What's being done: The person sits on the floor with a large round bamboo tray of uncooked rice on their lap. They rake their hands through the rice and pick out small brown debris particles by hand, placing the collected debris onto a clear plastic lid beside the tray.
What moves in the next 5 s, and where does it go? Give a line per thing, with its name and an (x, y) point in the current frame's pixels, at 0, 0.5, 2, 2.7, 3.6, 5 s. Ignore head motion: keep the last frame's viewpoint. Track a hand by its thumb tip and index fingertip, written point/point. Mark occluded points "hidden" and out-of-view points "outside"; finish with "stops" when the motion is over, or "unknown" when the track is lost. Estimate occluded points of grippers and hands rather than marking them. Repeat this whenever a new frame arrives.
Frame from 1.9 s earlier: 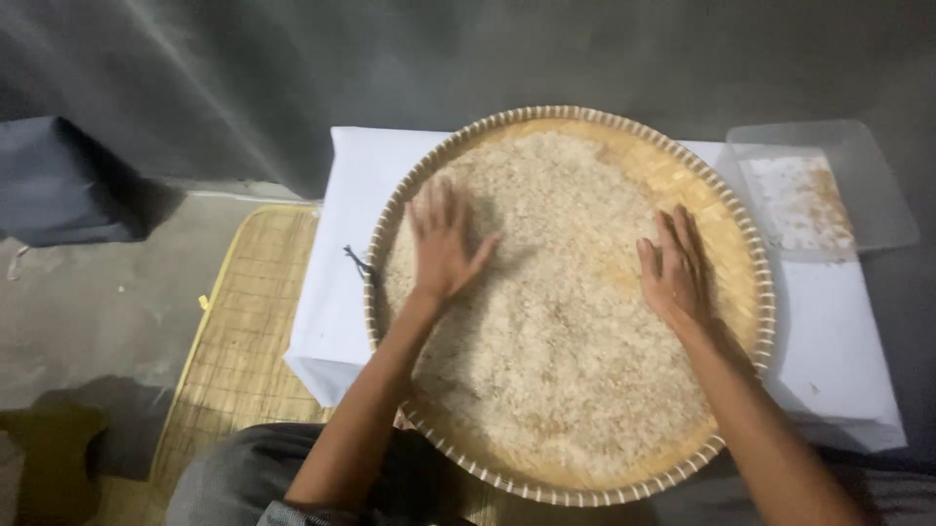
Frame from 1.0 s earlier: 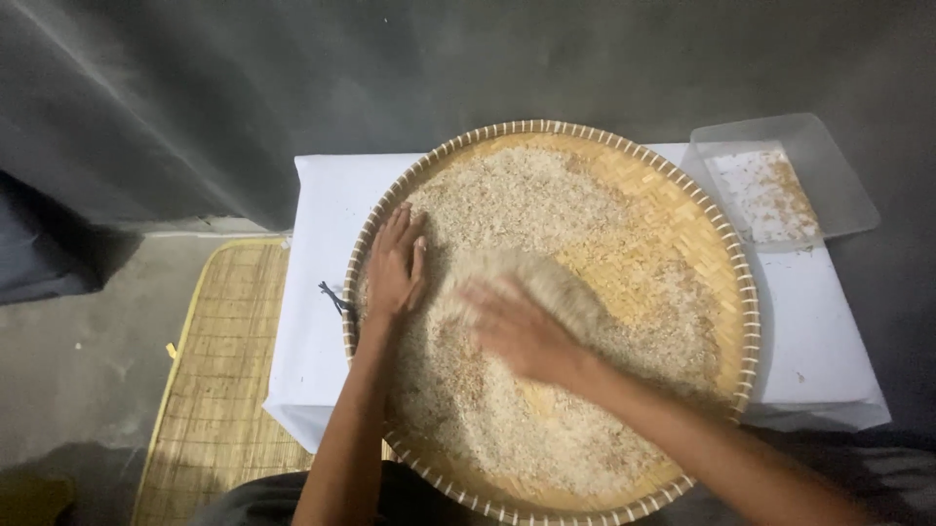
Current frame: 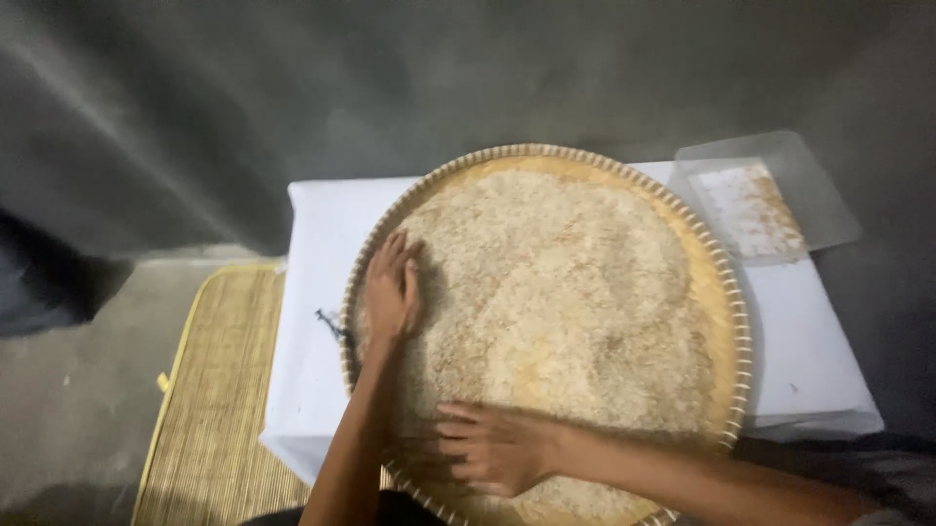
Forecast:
uncooked white rice: (538, 336) (531, 336) (546, 79) (534, 341) stops
left hand: (412, 262)/(418, 242) (412, 260)/(427, 245) (495, 31)/outside (527, 88)/(521, 54) (515, 263)/(522, 247) (547, 323)/(553, 305)
right hand: (466, 491)/(469, 475) (541, 250)/(520, 239) (618, 44)/(564, 26) (576, 73)/(527, 8) (612, 296)/(607, 283) (675, 231)/(677, 237)

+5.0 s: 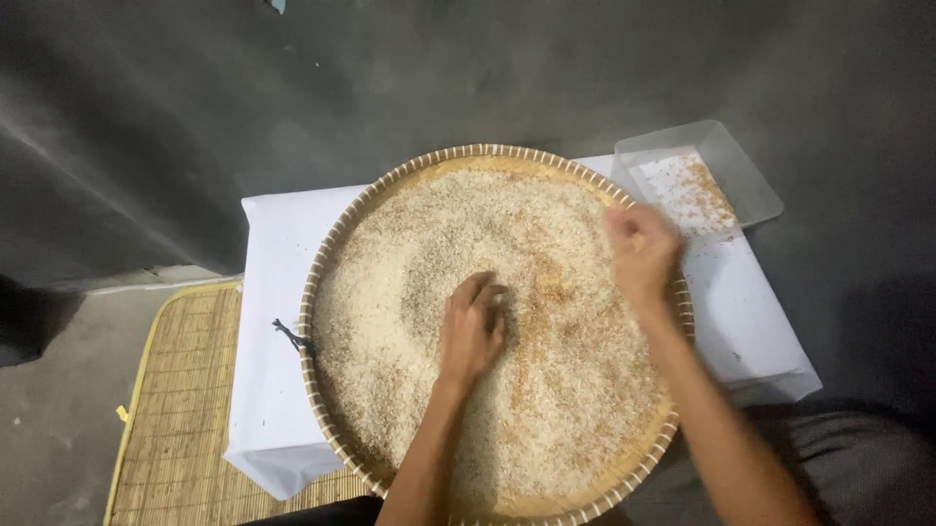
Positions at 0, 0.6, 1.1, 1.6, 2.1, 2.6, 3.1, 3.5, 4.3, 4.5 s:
right hand: (610, 216)/(613, 221) (556, 298)/(551, 290) (562, 274)/(561, 268) (706, 189)/(722, 178) (553, 272)/(545, 272) (541, 292)/(539, 289) (548, 288)/(546, 281) (698, 185)/(701, 180) (557, 303)/(546, 300) (555, 299)/(547, 297)

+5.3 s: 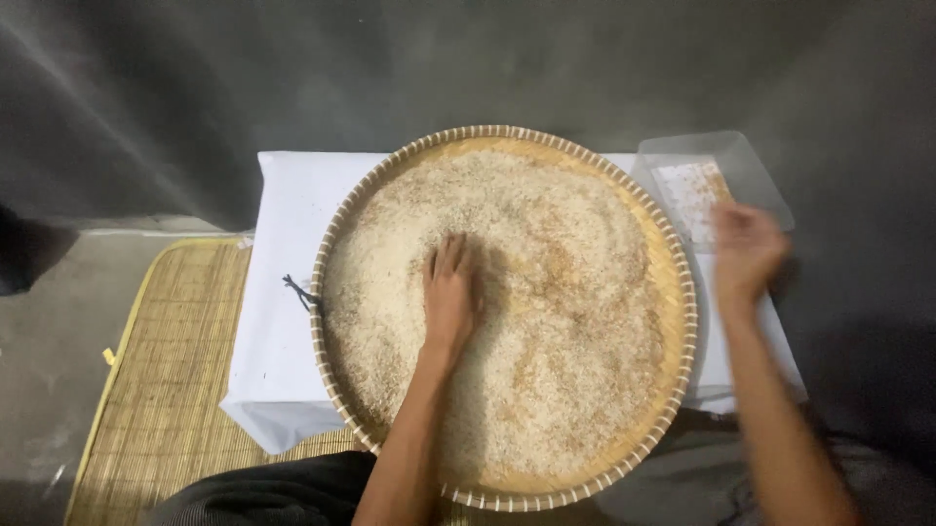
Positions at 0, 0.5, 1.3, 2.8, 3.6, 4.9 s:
left hand: (477, 276)/(473, 240) (485, 282)/(494, 248) (468, 273)/(469, 258) (436, 261)/(419, 221) (453, 264)/(432, 229) (452, 261)/(436, 228)
right hand: (717, 218)/(728, 206) (564, 281)/(555, 274) (562, 276)/(557, 268) (547, 316)/(530, 299) (567, 268)/(556, 254) (617, 201)/(618, 200)

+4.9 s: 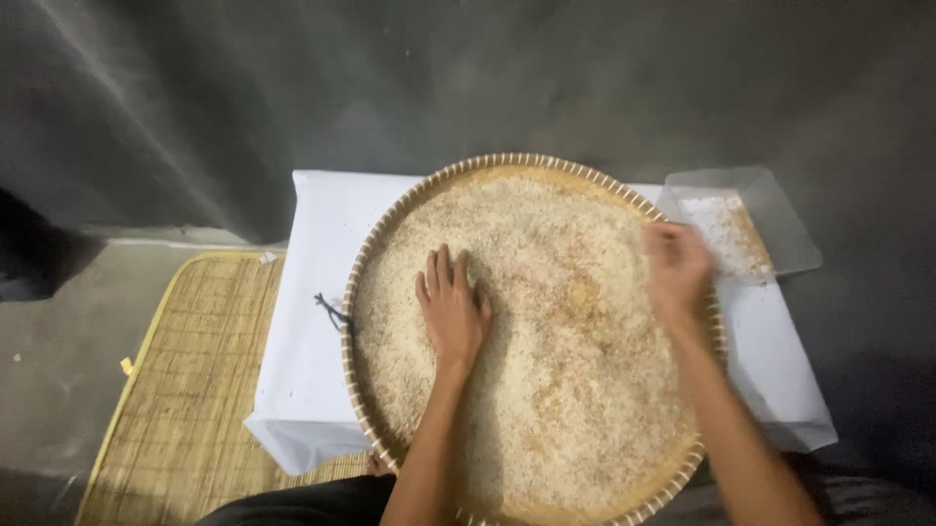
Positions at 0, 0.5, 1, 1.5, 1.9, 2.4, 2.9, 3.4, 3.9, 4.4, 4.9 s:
uncooked white rice: (524, 340) (524, 340) (524, 340) (524, 340) (524, 340) (519, 333) (514, 310) (552, 220) (562, 106) (563, 92) (513, 341)
left hand: (480, 286)/(465, 254) (499, 291)/(479, 253) (518, 335)/(525, 263) (556, 343)/(565, 316) (547, 322)/(539, 279) (562, 306)/(536, 267) (516, 271)/(507, 247) (525, 182)/(554, 146) (546, 49)/(560, 8) (587, 14)/outside (567, 167)/(543, 139)
right hand: (648, 232)/(649, 231) (596, 289)/(595, 268) (585, 296)/(582, 292) (630, 279)/(635, 269) (726, 257)/(746, 224) (573, 315)/(592, 258) (524, 271)/(511, 252) (612, 201)/(563, 178) (614, 110)/(567, 103) (574, 109)/(539, 111) (561, 209)/(535, 209)

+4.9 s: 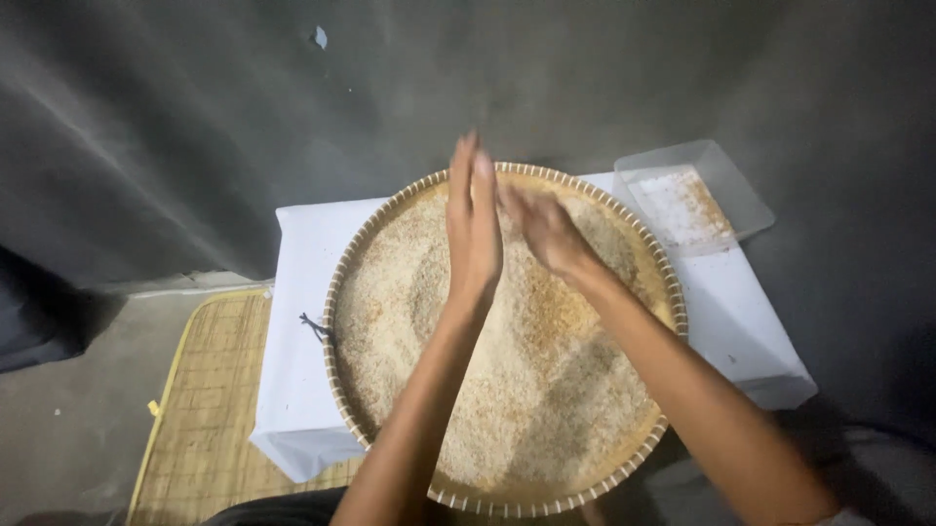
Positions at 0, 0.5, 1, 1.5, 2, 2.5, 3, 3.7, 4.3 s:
left hand: (486, 152)/(477, 135) (542, 313)/(533, 260) (536, 305)/(541, 275) (498, 300)/(501, 253) (585, 307)/(553, 264) (521, 304)/(529, 279) (531, 308)/(538, 291) (491, 282)/(495, 250) (522, 286)/(526, 287)
right hand: (508, 195)/(488, 199) (549, 281)/(539, 272) (558, 282)/(554, 276) (708, 177)/(719, 162) (619, 244)/(598, 256) (558, 313)/(553, 296) (570, 281)/(571, 274) (573, 305)/(559, 282) (567, 307)/(562, 299)

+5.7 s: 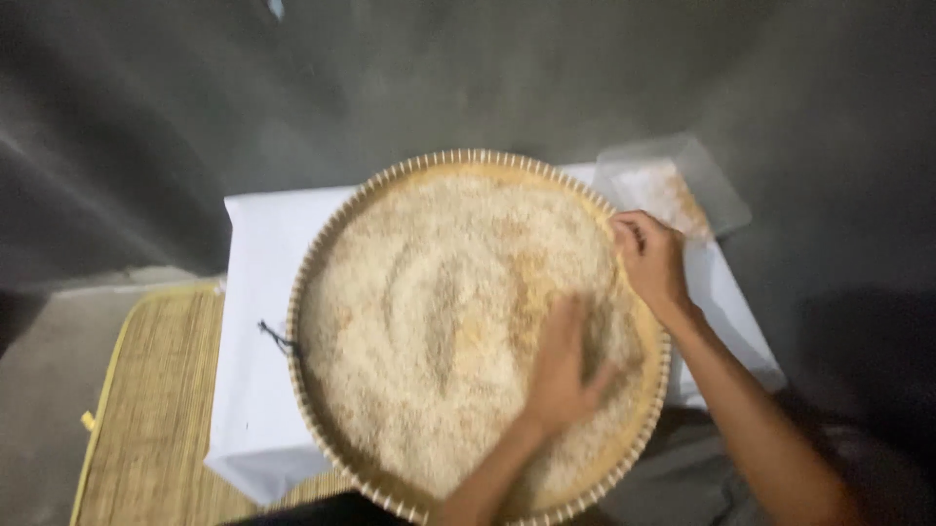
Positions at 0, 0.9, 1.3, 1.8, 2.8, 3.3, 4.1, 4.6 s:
left hand: (616, 355)/(587, 292) (525, 330)/(524, 328) (487, 307)/(490, 306) (487, 313)/(492, 305) (488, 321)/(491, 309) (530, 337)/(531, 335) (497, 325)/(505, 314) (654, 423)/(652, 391)
right hand: (618, 227)/(610, 225) (588, 280)/(584, 279) (649, 224)/(668, 197) (540, 317)/(538, 314) (556, 338)/(553, 341) (667, 219)/(668, 217) (560, 318)/(552, 313) (684, 247)/(698, 203)

